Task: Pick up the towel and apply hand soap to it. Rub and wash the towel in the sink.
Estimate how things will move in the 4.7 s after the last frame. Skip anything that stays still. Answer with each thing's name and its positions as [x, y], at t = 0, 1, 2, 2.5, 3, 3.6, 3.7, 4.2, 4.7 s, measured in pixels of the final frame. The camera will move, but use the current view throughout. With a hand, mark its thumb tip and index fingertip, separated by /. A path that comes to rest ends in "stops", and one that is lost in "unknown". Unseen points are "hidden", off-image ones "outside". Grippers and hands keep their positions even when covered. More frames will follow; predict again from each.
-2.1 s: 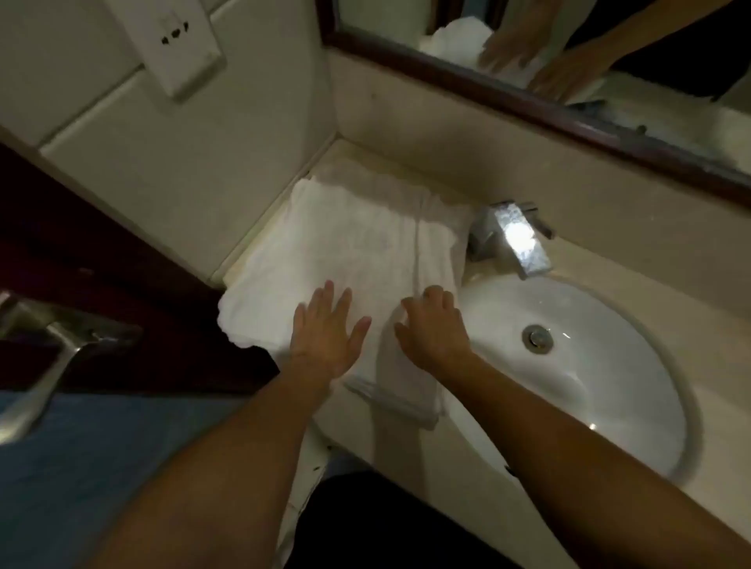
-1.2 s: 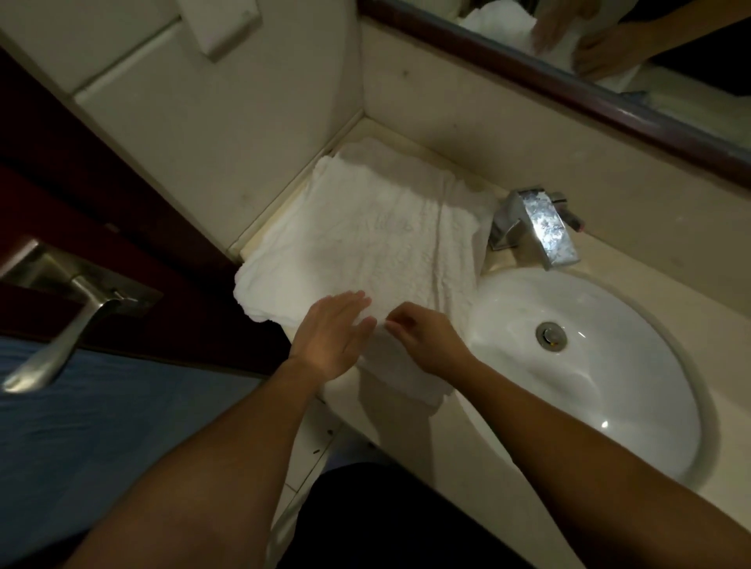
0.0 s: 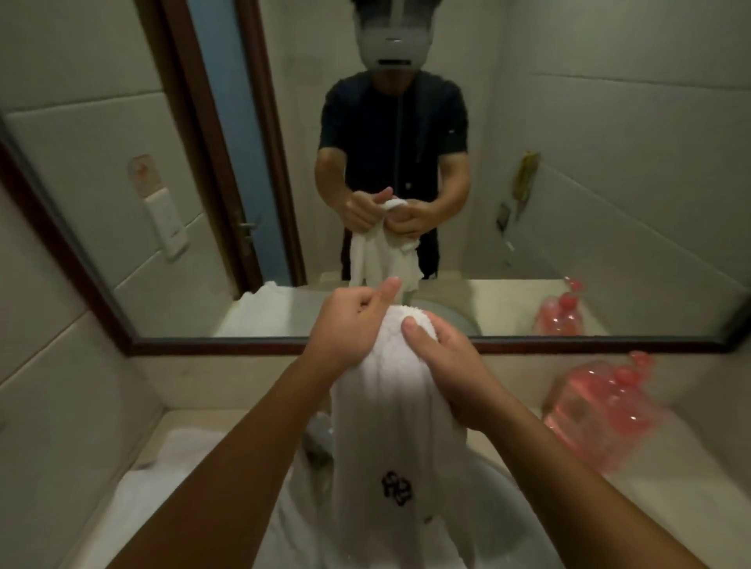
small white towel with dark flower logo: [397, 452] [608, 447] [617, 437] [613, 451] [495, 407] [448, 422] stops
left hand: [399, 278]/[383, 322] [597, 345]/[598, 378] [596, 344]/[614, 373] [579, 354]/[575, 379] [464, 303]/[468, 326] [428, 314]/[459, 357] [421, 310]/[450, 347] [417, 316]/[443, 358] [434, 352]/[432, 357]
right hand: [407, 321]/[393, 316] [675, 365]/[639, 389] [632, 344]/[635, 371] [647, 429]/[629, 436] [537, 335]/[520, 344] [471, 326]/[453, 339] [470, 324]/[449, 329] [468, 349]/[443, 351] [484, 356]/[473, 357]

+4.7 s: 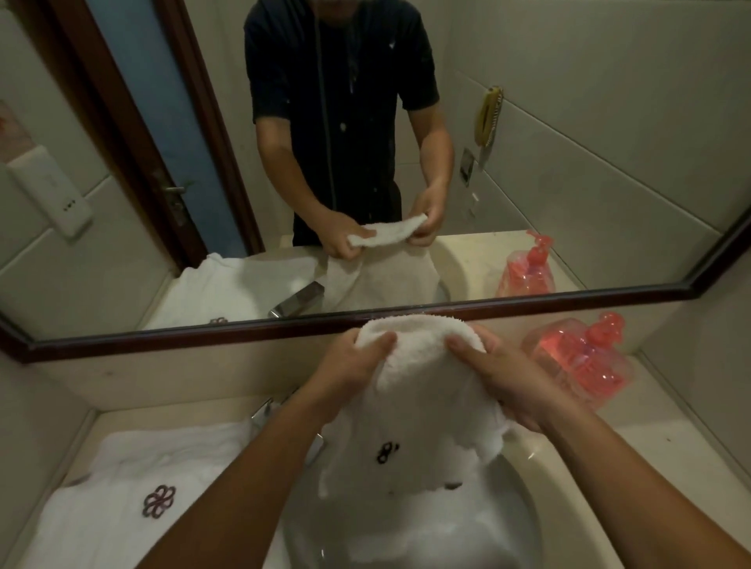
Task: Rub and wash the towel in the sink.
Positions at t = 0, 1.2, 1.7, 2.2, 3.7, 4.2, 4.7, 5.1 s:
small white towel with dark flower logo: [413, 411] [433, 420] [419, 398] [435, 361] [418, 411] [417, 387] [414, 411] [413, 387]
left hand: [393, 331]/[392, 336] [410, 304]/[434, 341] [396, 277]/[425, 304] [418, 313]/[433, 314] [384, 298]/[419, 317] [378, 300]/[422, 320] [386, 291]/[421, 321] [383, 280]/[413, 301]
right hand: [450, 333]/[438, 333] [442, 306]/[425, 325] [425, 323]/[412, 332] [430, 271]/[420, 275] [433, 309]/[411, 322] [431, 319]/[408, 332] [433, 309]/[410, 322] [432, 312]/[421, 323]

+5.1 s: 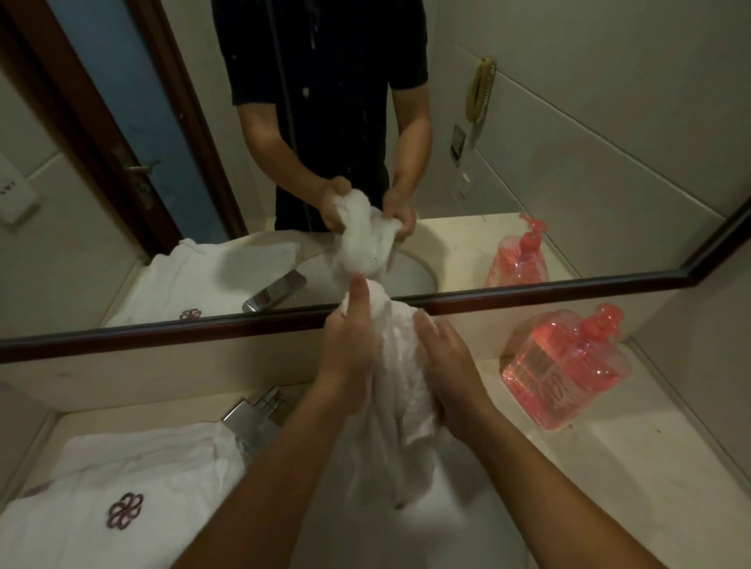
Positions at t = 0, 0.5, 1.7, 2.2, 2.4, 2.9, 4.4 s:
small white towel with dark flower logo: [394, 393] [407, 356] [407, 512] [381, 526] [380, 527] [389, 543] [372, 503]
left hand: [360, 275]/[395, 297] [370, 311]/[359, 298] [384, 433]/[383, 435] [358, 473]/[361, 479] [353, 465]/[363, 469] [361, 466]/[380, 471] [342, 465]/[364, 484]
right hand: [415, 309]/[404, 321] [423, 325]/[408, 300] [423, 455]/[417, 458] [393, 481]/[392, 487] [383, 480]/[379, 479] [392, 467]/[383, 469] [383, 478]/[375, 486]

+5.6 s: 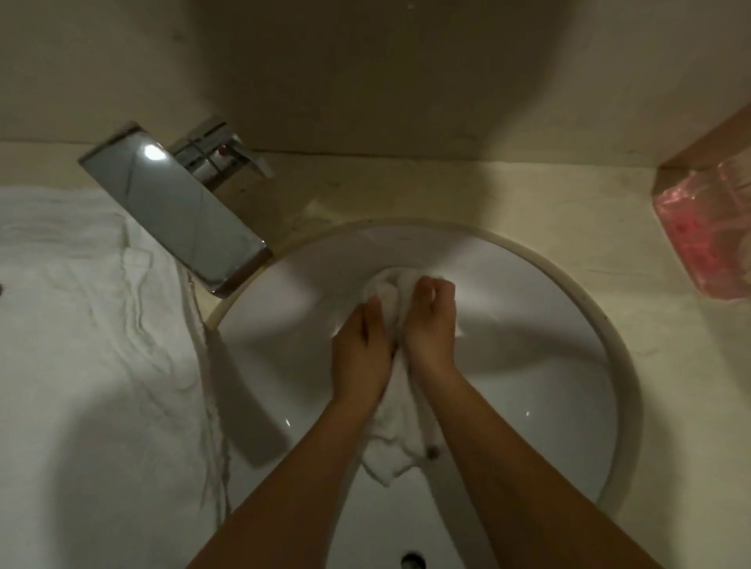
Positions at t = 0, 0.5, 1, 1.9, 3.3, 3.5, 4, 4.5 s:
small white towel with dark flower logo: [398, 375] [393, 361] [398, 373] [390, 376] [451, 375] [538, 369] [428, 360] [420, 354]
left hand: [371, 299]/[389, 317] [355, 281]/[373, 294] [305, 310]/[320, 317] [346, 281]/[344, 306] [388, 207]/[440, 260] [402, 213]/[432, 213] [360, 269]/[355, 271] [366, 270]/[368, 280]
right hand: [426, 280]/[413, 286] [417, 296]/[404, 306] [468, 334]/[476, 317] [415, 308]/[436, 298] [475, 261]/[429, 275] [599, 268]/[505, 285] [488, 290]/[479, 298] [466, 284]/[446, 286]

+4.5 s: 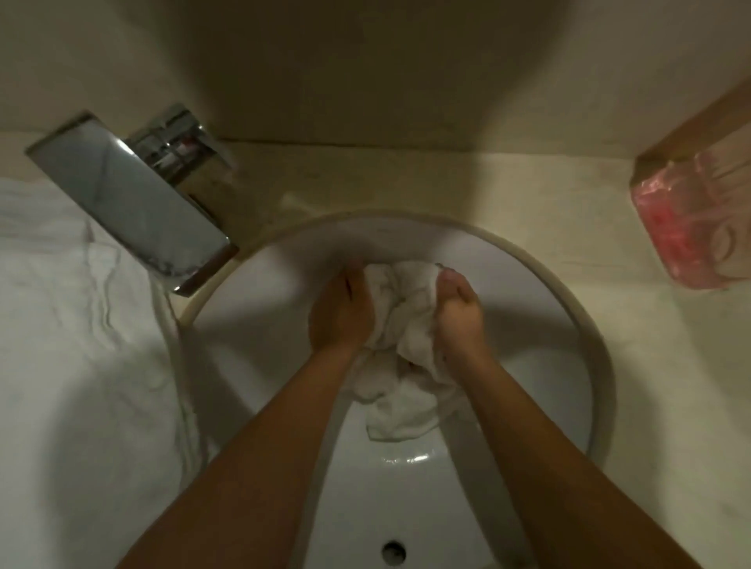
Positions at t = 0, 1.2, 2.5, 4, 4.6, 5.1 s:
small white towel with dark flower logo: [402, 346] [401, 350] [401, 363] [387, 385] [391, 374] [394, 377]
left hand: [347, 262]/[351, 272] [360, 289]/[357, 301] [365, 294]/[400, 314] [346, 276]/[377, 303] [348, 265]/[383, 302] [326, 279]/[373, 310]
right hand: [448, 275]/[429, 277] [413, 367]/[419, 360] [416, 280]/[403, 296] [402, 302]/[389, 308] [422, 290]/[400, 305] [437, 273]/[424, 292]

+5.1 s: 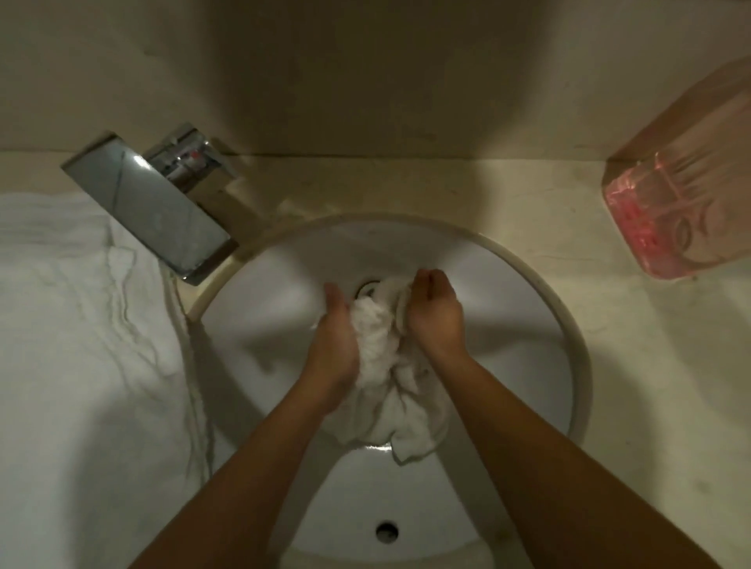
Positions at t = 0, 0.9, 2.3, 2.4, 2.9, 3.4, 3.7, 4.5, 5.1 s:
small white towel with dark flower logo: [387, 370] [375, 355] [364, 357] [364, 360] [370, 361] [375, 369] [387, 368] [381, 373] [370, 362]
left hand: [322, 278]/[368, 309] [336, 284]/[360, 296] [315, 282]/[311, 285] [322, 286]/[328, 298] [316, 283]/[356, 304] [332, 277]/[366, 317] [320, 276]/[344, 297] [320, 267]/[350, 283] [322, 248]/[359, 276]
right hand: [426, 272]/[415, 290] [386, 288]/[378, 286] [393, 295]/[418, 275] [378, 299]/[417, 279] [387, 285]/[383, 294] [392, 294]/[386, 307] [422, 304]/[427, 300] [387, 272]/[385, 301] [381, 276]/[374, 319]

